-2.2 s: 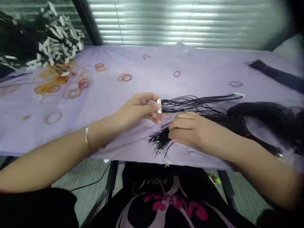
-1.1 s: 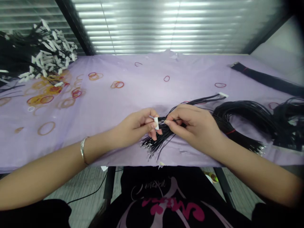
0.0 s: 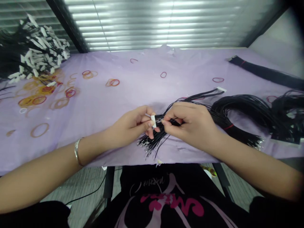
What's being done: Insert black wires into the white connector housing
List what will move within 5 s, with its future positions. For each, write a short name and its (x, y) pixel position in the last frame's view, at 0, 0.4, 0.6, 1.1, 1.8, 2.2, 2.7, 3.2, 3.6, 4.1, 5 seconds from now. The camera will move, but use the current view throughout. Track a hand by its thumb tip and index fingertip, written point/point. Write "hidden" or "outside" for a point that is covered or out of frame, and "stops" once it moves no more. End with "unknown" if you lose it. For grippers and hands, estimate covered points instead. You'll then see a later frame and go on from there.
white connector housing with black wires: (153, 121) (152, 119) (148, 111) (147, 111) (151, 120) (151, 120) (147, 109) (147, 108) (150, 118) (147, 109) (145, 115)
thin black wire: hidden hidden hidden (160, 130) (165, 119) (163, 118) hidden hidden hidden hidden hidden
thin black wire: hidden hidden hidden hidden hidden hidden hidden hidden hidden (157, 138) (163, 123)
left hand: (156, 123)/(156, 122) (155, 121)/(154, 120) (152, 111)/(151, 111) (150, 112)/(149, 111) (153, 122)/(152, 120) (153, 122)/(153, 122) (150, 109)/(156, 95) (153, 116)/(155, 101) (152, 123)/(157, 114) (152, 115)/(146, 109) (153, 117)/(153, 120)
right hand: (165, 120)/(167, 125) (161, 121)/(161, 123) (162, 126)/(157, 121) (162, 129)/(161, 133) (166, 119)/(166, 124) (162, 119)/(163, 124) (166, 122)/(163, 125) (157, 134)/(153, 131) (158, 144)/(156, 145) (158, 137)/(159, 140) (162, 125)/(161, 128)

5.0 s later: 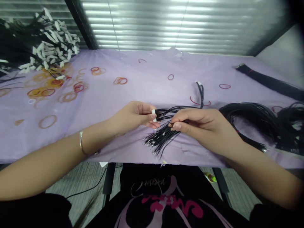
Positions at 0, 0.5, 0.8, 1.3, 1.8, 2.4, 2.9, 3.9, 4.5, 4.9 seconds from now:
white connector housing with black wires: (154, 115) (156, 116) (158, 120) (159, 122) (160, 120) (162, 123) (162, 125) (154, 112) (152, 107) (152, 107)
thin black wire: (173, 124) (175, 122) (174, 124) (171, 126) (173, 118) (175, 122) (174, 125) hidden hidden hidden
left hand: (161, 117)/(161, 120) (162, 119)/(164, 122) (164, 123)/(167, 125) (164, 126)/(169, 127) (165, 123)/(170, 123) (167, 125)/(163, 119) (167, 128)/(164, 123) (155, 113)/(155, 107) (154, 108)/(153, 104) (153, 108)/(154, 103)
right hand: (172, 126)/(171, 128) (176, 125)/(176, 128) (177, 125)/(176, 129) (173, 127)/(173, 132) (173, 120)/(172, 125) (174, 124)/(175, 130) (174, 127)/(178, 132) (169, 125)/(164, 121) (168, 124)/(160, 114) (169, 127)/(166, 126)

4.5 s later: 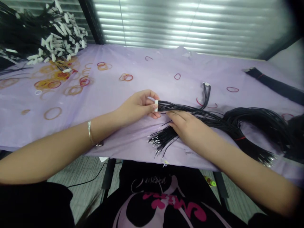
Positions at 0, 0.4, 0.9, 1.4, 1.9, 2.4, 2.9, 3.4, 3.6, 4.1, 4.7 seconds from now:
white connector housing with black wires: (156, 106) (157, 106) (157, 106) (158, 108) (163, 114) (164, 115) (164, 118) (163, 118) (164, 116) (162, 116) (161, 117)
thin black wire: hidden hidden (173, 122) (172, 124) (185, 114) (181, 117) (178, 121) (175, 121) (176, 119) (174, 117) (171, 118)
left hand: (158, 107)/(158, 102) (158, 107)/(159, 101) (158, 106)/(159, 101) (160, 109)/(161, 104) (170, 115)/(165, 110) (172, 118)/(165, 111) (171, 121)/(167, 115) (171, 120)/(166, 115) (169, 118)/(166, 113) (167, 118)/(165, 112) (164, 118)/(164, 112)
right hand: (171, 124)/(164, 113) (172, 127)/(169, 126) (174, 123)/(174, 124) (173, 125)/(174, 129) (185, 116)/(186, 121) (183, 118)/(183, 123) (179, 121)/(177, 126) (176, 120)/(175, 124) (174, 119)/(175, 123) (173, 118)/(175, 122) (169, 118)/(171, 122)

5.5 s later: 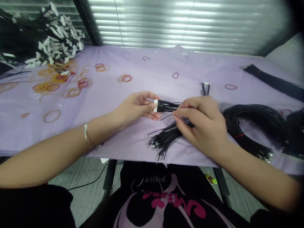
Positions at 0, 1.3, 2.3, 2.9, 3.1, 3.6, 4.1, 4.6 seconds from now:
white connector housing with black wires: (156, 106) (160, 117) (155, 101) (154, 101) (155, 101) (156, 105) (159, 111) (160, 113)
thin black wire: hidden hidden hidden hidden (172, 121) (170, 124) (179, 114) (177, 114)
left hand: (156, 106)/(159, 101) (164, 118)/(163, 115) (162, 103)/(159, 99) (156, 102)/(156, 98) (157, 102)/(157, 98) (158, 106)/(159, 103) (163, 111)/(163, 108) (164, 114)/(164, 110)
right hand: (176, 117)/(173, 115) (174, 117)/(169, 121) (180, 118)/(172, 119) (172, 127)/(172, 131) (172, 121)/(171, 122) (169, 125)/(161, 124) (182, 113)/(178, 115) (181, 114)/(176, 118)

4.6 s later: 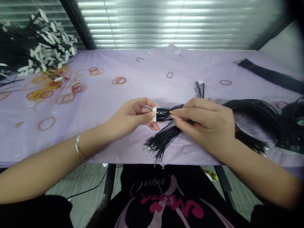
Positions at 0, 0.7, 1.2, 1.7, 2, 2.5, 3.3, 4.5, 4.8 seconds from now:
white connector housing with black wires: (154, 114) (155, 116) (157, 119) (158, 120) (152, 106) (151, 107) (152, 111) (156, 119) (156, 118)
thin black wire: (172, 114) (169, 116) (168, 120) (167, 119) hidden hidden hidden hidden hidden
thin black wire: hidden hidden hidden hidden (176, 109) (174, 109) (173, 112) (169, 118) (168, 118)
left hand: (158, 114)/(158, 111) (161, 117)/(158, 114) (163, 120)/(160, 118) (164, 122)/(162, 118) (159, 107)/(156, 103) (153, 107)/(155, 105) (154, 112)/(156, 111) (161, 121)/(161, 120) (159, 120)/(161, 120)
right hand: (175, 114)/(170, 119) (172, 118)/(166, 122) (169, 119)/(167, 126) (167, 120)/(167, 126) (173, 116)/(169, 104) (175, 113)/(171, 113) (172, 114)/(169, 112) (168, 119)/(169, 125) (166, 119)/(167, 125)

